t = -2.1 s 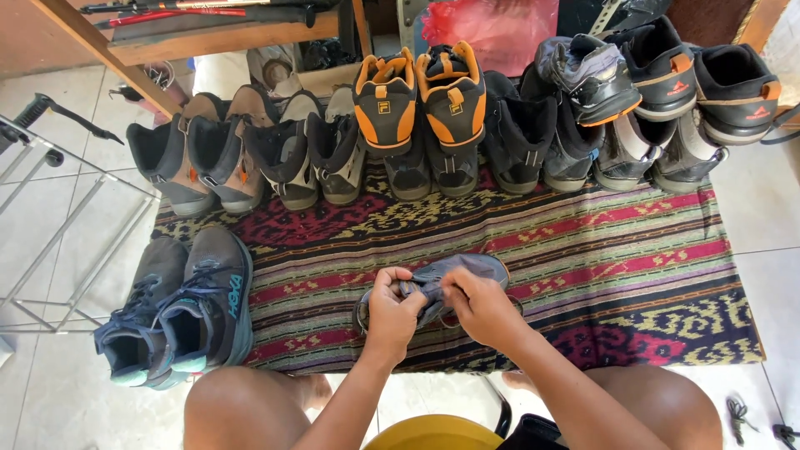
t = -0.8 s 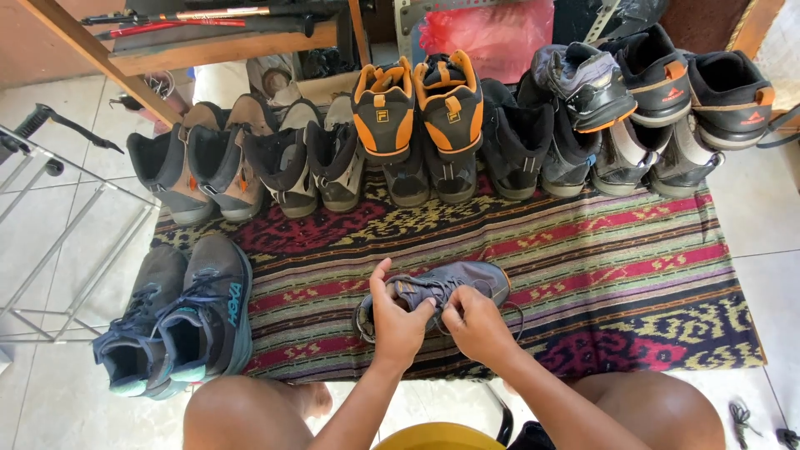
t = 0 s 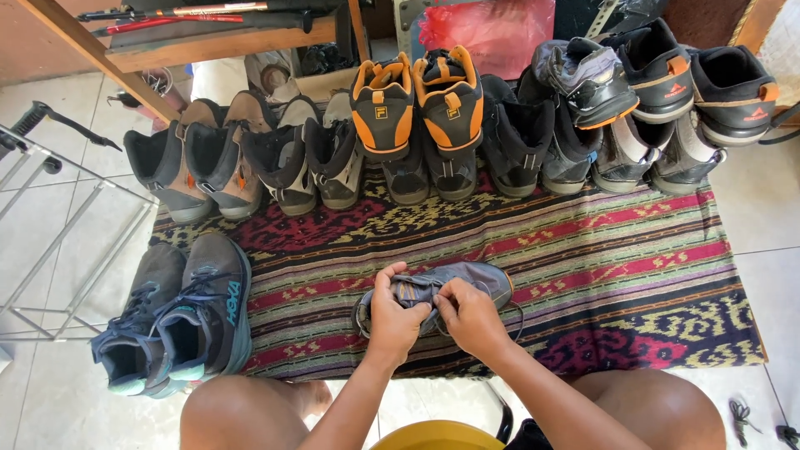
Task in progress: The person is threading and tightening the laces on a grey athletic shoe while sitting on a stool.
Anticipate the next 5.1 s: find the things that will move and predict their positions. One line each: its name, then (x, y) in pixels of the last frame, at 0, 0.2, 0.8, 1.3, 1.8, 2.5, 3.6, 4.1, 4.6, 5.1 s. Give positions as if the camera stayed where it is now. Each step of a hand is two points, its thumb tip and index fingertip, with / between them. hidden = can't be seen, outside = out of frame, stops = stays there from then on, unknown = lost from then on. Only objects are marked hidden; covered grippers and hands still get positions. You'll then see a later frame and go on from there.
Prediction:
grey athletic shoe: (434, 295) (434, 295) (434, 297) (435, 298) (436, 301) (439, 302) (444, 306) stops
grey shoelace: (439, 294) (439, 294) (438, 296) (442, 298) (460, 294) (460, 297) (445, 273) stops
left hand: (427, 306)/(407, 266) (426, 309)/(403, 264) (424, 312)/(412, 265) (424, 314)/(415, 268) (423, 311)/(418, 268) (424, 292)/(418, 268) (429, 304)/(433, 293) (430, 307)/(434, 295) (427, 303)/(432, 290) (415, 286)/(422, 292)
right hand: (439, 297)/(442, 303) (440, 297)/(443, 295) (439, 300)/(440, 294) (440, 302)/(441, 297) (556, 212)/(564, 222) (507, 253)/(516, 265) (443, 294)/(442, 296) (436, 301)/(444, 305) (436, 296)/(441, 298) (437, 303)/(437, 299)

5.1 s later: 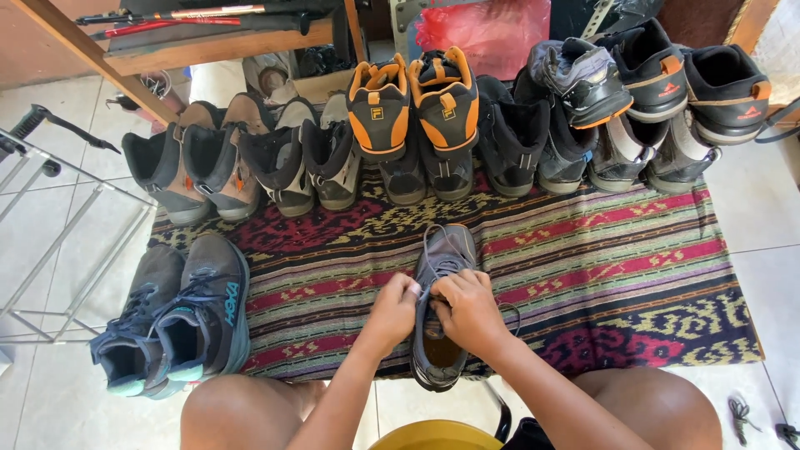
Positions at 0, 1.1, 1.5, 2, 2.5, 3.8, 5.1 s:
grey shoelace: (440, 270) (424, 290) (441, 285) (432, 285) (429, 287) (428, 293) (435, 287)
left hand: (412, 286)/(420, 291) (310, 260)/(322, 267) (430, 304)/(440, 298) (415, 300)/(421, 306) (413, 300)/(414, 303) (422, 304)/(423, 308) (420, 330)/(430, 300)
right hand: (435, 302)/(435, 298) (456, 301)/(442, 270) (459, 302)/(455, 292) (456, 300)/(439, 294) (437, 306)/(434, 302) (432, 304)/(439, 312) (448, 317)/(448, 310)

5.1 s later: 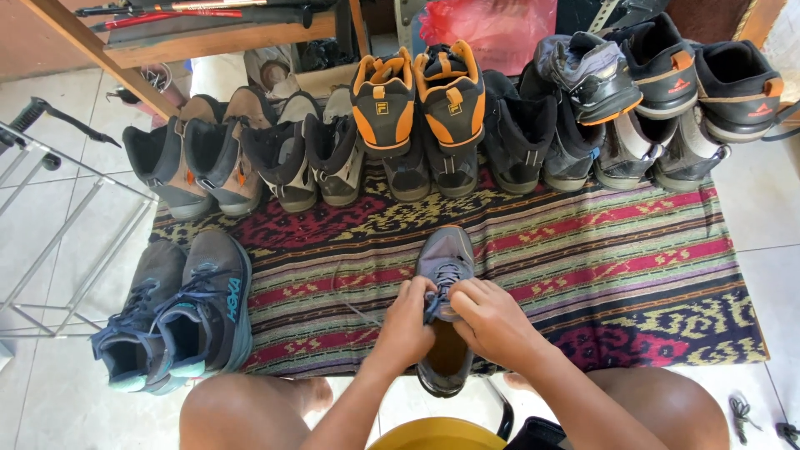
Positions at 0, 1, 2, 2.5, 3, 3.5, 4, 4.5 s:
grey athletic shoe: (445, 310) (441, 294) (440, 296) (439, 295) (451, 305) stops
grey shoelace: (440, 285) (453, 281) stops
left hand: (424, 328)/(434, 298) (438, 300)/(439, 281) (440, 299)/(431, 303) (413, 292)/(414, 286) (435, 302)/(438, 296) (433, 305)/(437, 297) (429, 311)/(434, 304) (431, 312)/(436, 297)
right hand: (452, 315)/(453, 309) (457, 307)/(462, 320) (525, 286)/(517, 291) (491, 272)/(492, 285) (448, 295)/(445, 295) (442, 298)/(447, 302) (438, 305)/(445, 311) (442, 304)/(447, 313)

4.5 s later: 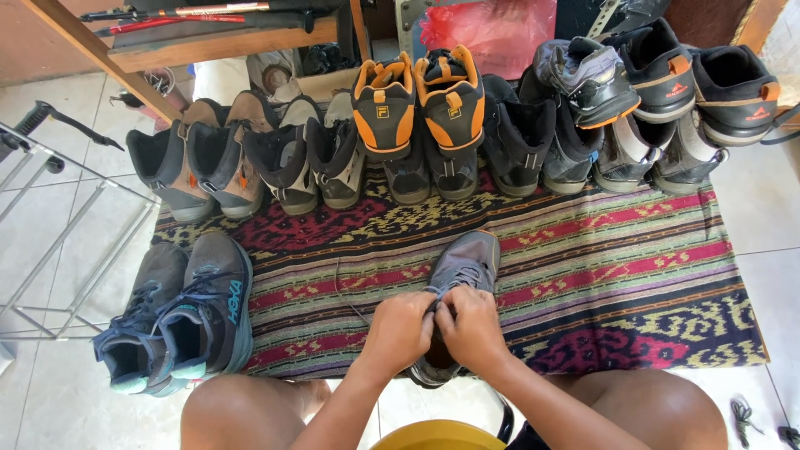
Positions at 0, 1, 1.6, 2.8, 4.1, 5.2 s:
grey shoelace: (452, 284) (451, 283) (449, 282) (434, 290) (444, 291) (441, 292)
left hand: (431, 313)/(435, 298) (428, 305)/(434, 294) (431, 301)/(438, 295) (392, 277)/(408, 270) (428, 304)/(437, 307) (424, 302)/(425, 309)
right hand: (441, 305)/(446, 314) (436, 301)/(432, 290) (435, 301)/(435, 296) (438, 306)/(432, 297) (465, 305)/(451, 285) (457, 308)/(447, 294)

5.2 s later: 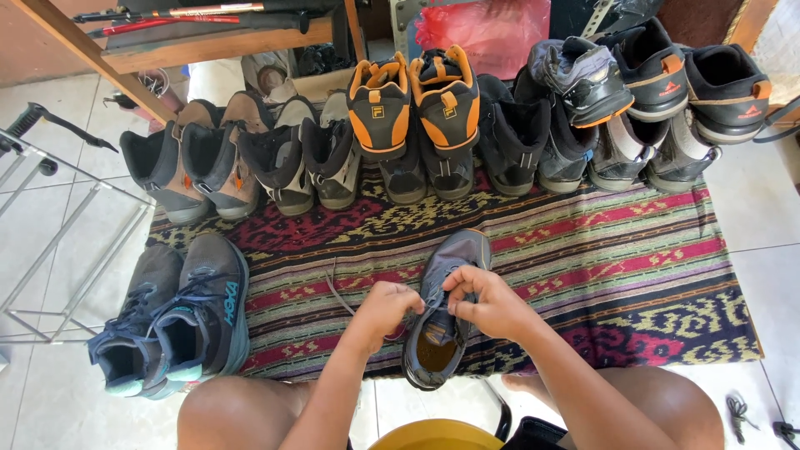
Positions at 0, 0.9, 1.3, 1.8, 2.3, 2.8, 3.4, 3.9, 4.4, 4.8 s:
grey athletic shoe: (445, 307) (443, 311) (443, 311) (445, 314) (442, 312) (443, 310) (440, 306) (450, 323) stops
grey shoelace: (438, 291) (438, 291) (439, 290) (437, 290) (442, 294) (442, 292) (444, 284) (446, 310) (448, 308) (446, 300)
left hand: (421, 301)/(422, 308) (415, 303)/(428, 295) (425, 304)/(430, 309) (424, 310)/(421, 318) (438, 327)/(433, 294) (421, 334)/(433, 290) (421, 296)/(431, 300) (429, 312)/(436, 323) (423, 316)/(435, 316) (429, 314)/(438, 308)
right hand: (454, 307)/(444, 293) (449, 306)/(442, 319) (442, 315)/(444, 322) (442, 312)/(440, 325) (459, 315)/(457, 289) (469, 323)/(452, 302) (460, 329)/(461, 312) (440, 288)/(431, 279) (450, 302)/(440, 271) (453, 282)/(450, 256)

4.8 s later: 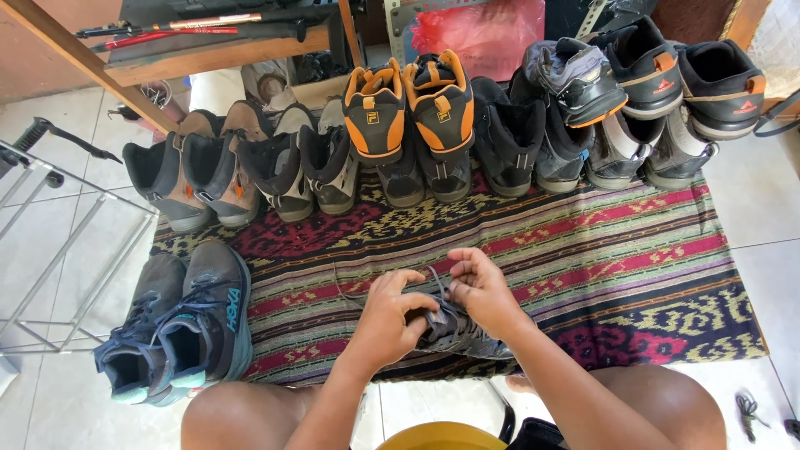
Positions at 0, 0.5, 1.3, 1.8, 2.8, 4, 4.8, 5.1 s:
grey shoelace: (445, 302) (457, 306) (462, 304) (465, 315) (448, 311) stops
left hand: (428, 317)/(437, 310) (479, 324)/(474, 312) (444, 286)/(436, 268) (449, 302)/(449, 310) (448, 321)/(447, 317) (440, 330)/(440, 329) (438, 328)/(438, 328) (435, 326)/(434, 323)
right hand: (451, 285)/(448, 259) (475, 281)/(468, 256) (503, 275)/(495, 283) (495, 266)/(492, 261) (452, 315)/(445, 315) (449, 307)/(453, 309) (442, 315)/(443, 314) (442, 312)/(449, 326)

